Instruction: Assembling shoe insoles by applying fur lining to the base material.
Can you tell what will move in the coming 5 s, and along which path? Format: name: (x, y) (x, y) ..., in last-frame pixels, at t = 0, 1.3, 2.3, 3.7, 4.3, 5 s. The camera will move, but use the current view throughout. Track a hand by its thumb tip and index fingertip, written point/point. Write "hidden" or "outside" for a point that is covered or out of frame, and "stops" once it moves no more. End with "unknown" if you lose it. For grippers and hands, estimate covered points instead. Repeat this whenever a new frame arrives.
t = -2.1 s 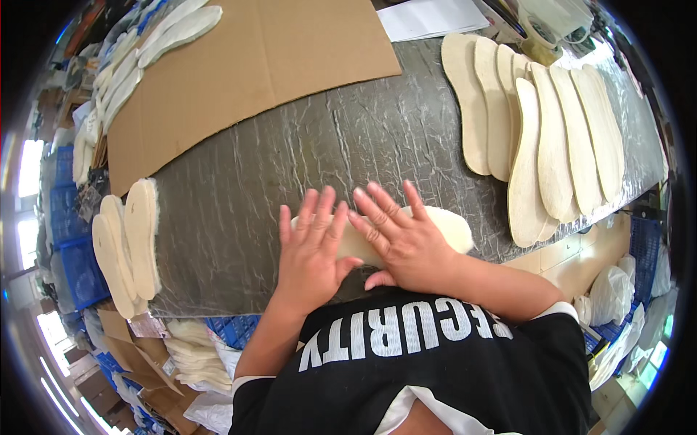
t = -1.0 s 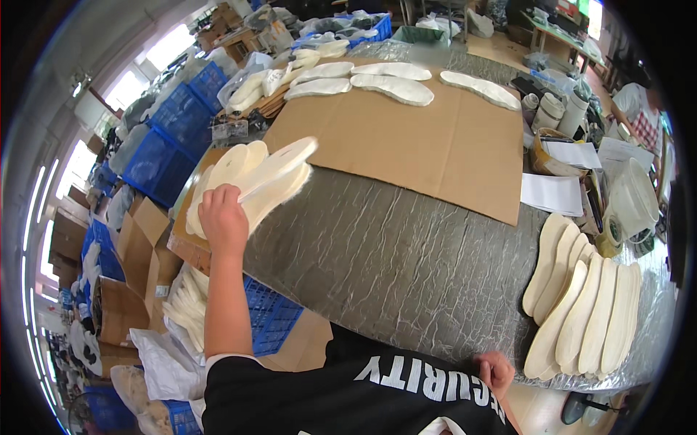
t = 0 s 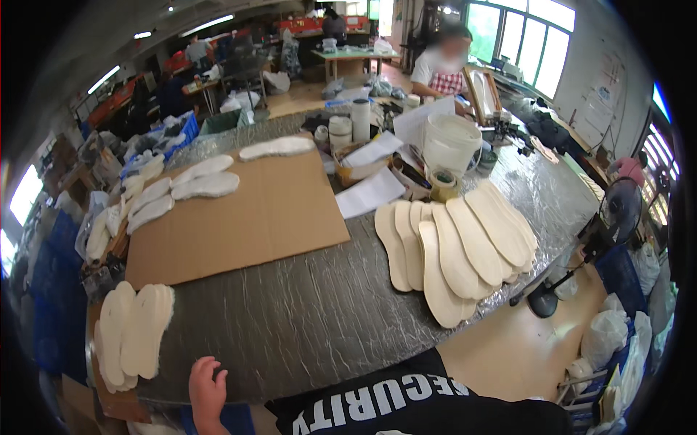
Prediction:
cream insole base marked 6: hidden (504, 202) (438, 278) (378, 276) (333, 327) (331, 331)
white fur lining: (206, 186) (206, 186) (204, 189) (391, 316) stops
left hand: (223, 377)/(215, 369) (259, 285)/(254, 280) (218, 204)/(219, 206) (359, 338)/(321, 288) (309, 349)/(305, 320) (310, 350)/(311, 323)
right hand: (453, 374)/(453, 367) (544, 217)/(543, 214) (483, 273)/(490, 263) (427, 252)/(427, 249) (397, 335)/(389, 319) (391, 339)/(377, 322)

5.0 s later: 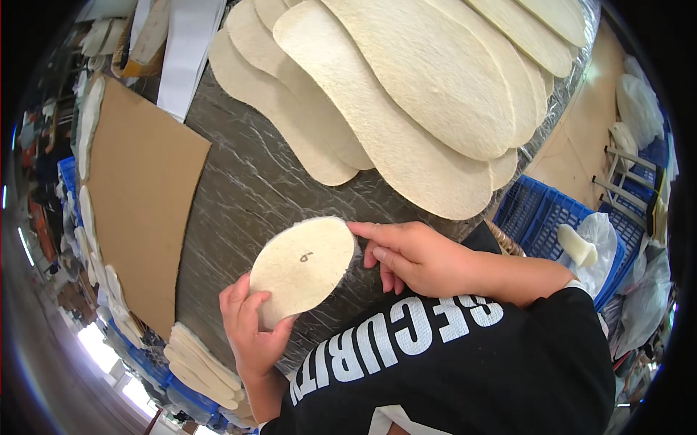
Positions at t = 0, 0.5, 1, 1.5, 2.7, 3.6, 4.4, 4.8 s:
cream insole base marked 6: (298, 270) (301, 267) (303, 262) (299, 260) (316, 260) (325, 279) (323, 269) (318, 253)
white fur lining: (348, 263) (348, 263) (348, 263) (348, 263) hidden (290, 257) (287, 246) (325, 289)
left hand: (293, 314)/(266, 298) (297, 311)/(267, 290) (299, 314)/(270, 293) (296, 315)/(271, 296) (327, 313)/(290, 289) (302, 294)/(290, 285) (296, 271)/(291, 269) (282, 254)/(284, 257)
right hand: (379, 254)/(346, 227) (378, 251)/(348, 225) (379, 268)/(353, 246) (368, 303)/(341, 267) (373, 285)/(356, 259) (393, 282)/(335, 248) (391, 304)/(365, 294) (373, 311)/(337, 308)

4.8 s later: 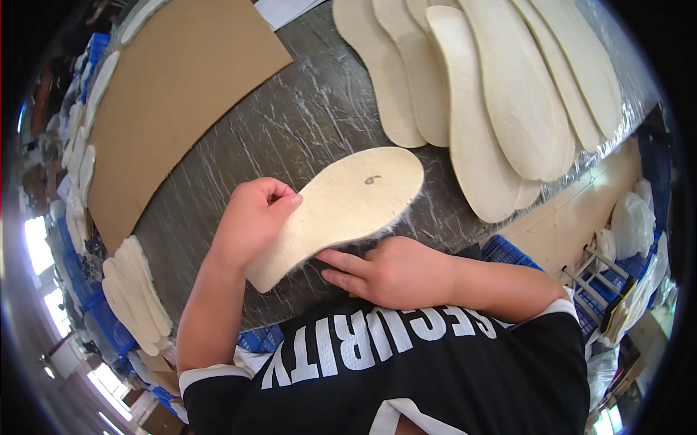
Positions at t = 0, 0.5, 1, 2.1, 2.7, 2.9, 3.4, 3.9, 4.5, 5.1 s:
cream insole base marked 6: (330, 213) (323, 211) (326, 209) (334, 234) (336, 232) (336, 233) (322, 218) (305, 220) (315, 212) (315, 212)
white fur lining: (340, 241) (333, 240) (335, 240) (332, 207) (334, 202) (312, 222) (262, 222) (281, 218) (277, 203) (276, 201)
left hand: (295, 200)/(293, 204) (292, 200)/(288, 205) (290, 200)/(284, 202) (303, 224)/(300, 218) (313, 230)/(311, 219) (311, 228)/(308, 213) (255, 239)/(242, 224) (263, 229)/(273, 228) stops
right hand: (365, 288)/(331, 272) (351, 282)/(331, 263) (349, 282)/(326, 264) (381, 254)/(353, 202) (382, 257)/(352, 191) (363, 263)/(323, 206) (317, 271)/(263, 225) (315, 256)/(256, 203) (319, 247)/(262, 197) (320, 245)/(266, 197)

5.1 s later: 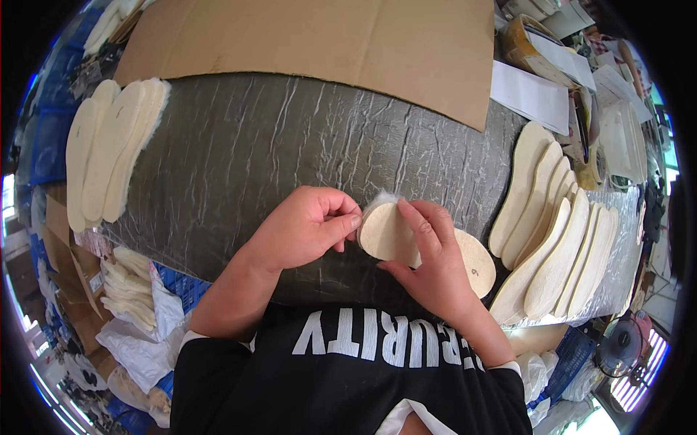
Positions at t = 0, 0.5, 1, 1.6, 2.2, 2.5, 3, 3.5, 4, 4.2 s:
cream insole base marked 6: (425, 248) (423, 247) (397, 254) (392, 236) (417, 225) (419, 244) (413, 280) (403, 284) (388, 264) (387, 265)
white fur lining: (379, 203) (380, 203) (392, 228) (376, 257) (410, 236) (411, 255) (407, 293) (395, 297) (390, 290) (389, 292)
left hand: (358, 220)/(361, 228) (358, 238)/(353, 226) (325, 239)/(314, 221) (317, 197)/(317, 159) (373, 222)/(383, 220) (361, 225)/(376, 216) (360, 261)/(379, 252) (353, 271)/(353, 268) (343, 285)/(340, 288) (343, 287)/(337, 292)
right hand: (387, 266)/(399, 203) (379, 257)/(397, 198) (399, 258)/(403, 228) (400, 210)/(388, 197) (395, 188)/(370, 173) (417, 201)/(359, 214) (400, 274)/(351, 253) (376, 262)/(353, 240) (383, 252)/(380, 244) (381, 246)/(377, 233)

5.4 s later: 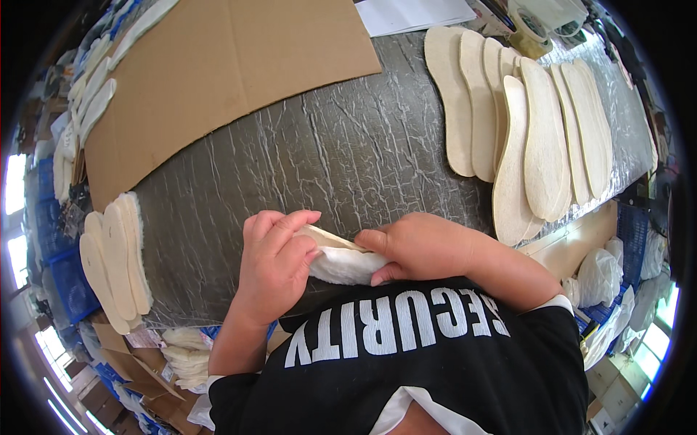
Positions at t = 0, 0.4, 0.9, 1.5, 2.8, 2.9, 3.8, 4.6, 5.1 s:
cream insole base marked 6: (357, 247) (354, 243) (353, 257) (355, 247) (355, 259) (355, 259) (356, 263) (349, 258) (345, 263)
white fur lining: (354, 266) (361, 267) (378, 276) (365, 274) (357, 273) (357, 273) (353, 276) (345, 274) (341, 280)
left hand: (313, 253)/(310, 249) (329, 268)/(323, 259) (341, 288)/(341, 285) (333, 270)/(340, 266) (334, 275)/(338, 266) (340, 278)/(337, 267) (319, 264)/(309, 263) (307, 274)/(291, 238) (292, 266)/(285, 261)
right hand: (373, 280)/(365, 247) (369, 246)/(374, 251) (369, 263)/(370, 252) (357, 257)/(353, 243) (380, 277)/(377, 259) (375, 271)/(379, 257) (384, 281)/(393, 262) (374, 272)/(358, 256) (375, 276)/(358, 261)

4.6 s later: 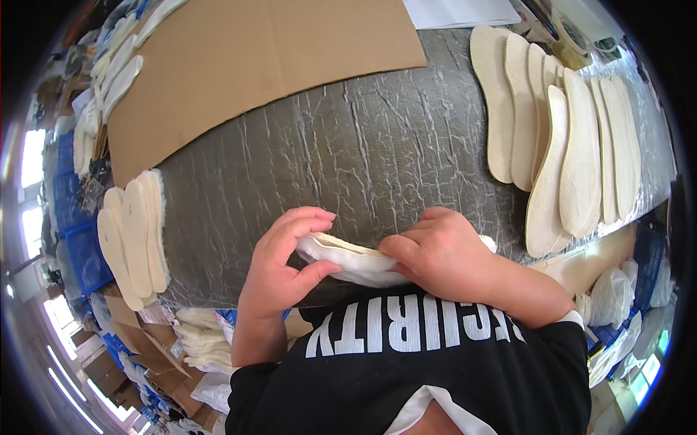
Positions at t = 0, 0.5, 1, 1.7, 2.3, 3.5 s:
cream insole base marked 6: (381, 253) (377, 259) (376, 253) (371, 240) (405, 217) (397, 247)
white fur lining: (376, 270) (372, 275) (365, 270) (369, 245) (408, 206) (374, 219)
left hand: (337, 267)/(325, 228) (323, 258)/(317, 252) (329, 249)/(318, 249) (307, 215)/(310, 212) (378, 242)/(362, 210) (348, 238)/(339, 233)
right hand: (403, 270)/(390, 252) (404, 274)/(390, 257) (389, 276)/(388, 254) (376, 226)/(384, 222) (392, 220)/(384, 226) (387, 233)/(390, 219)

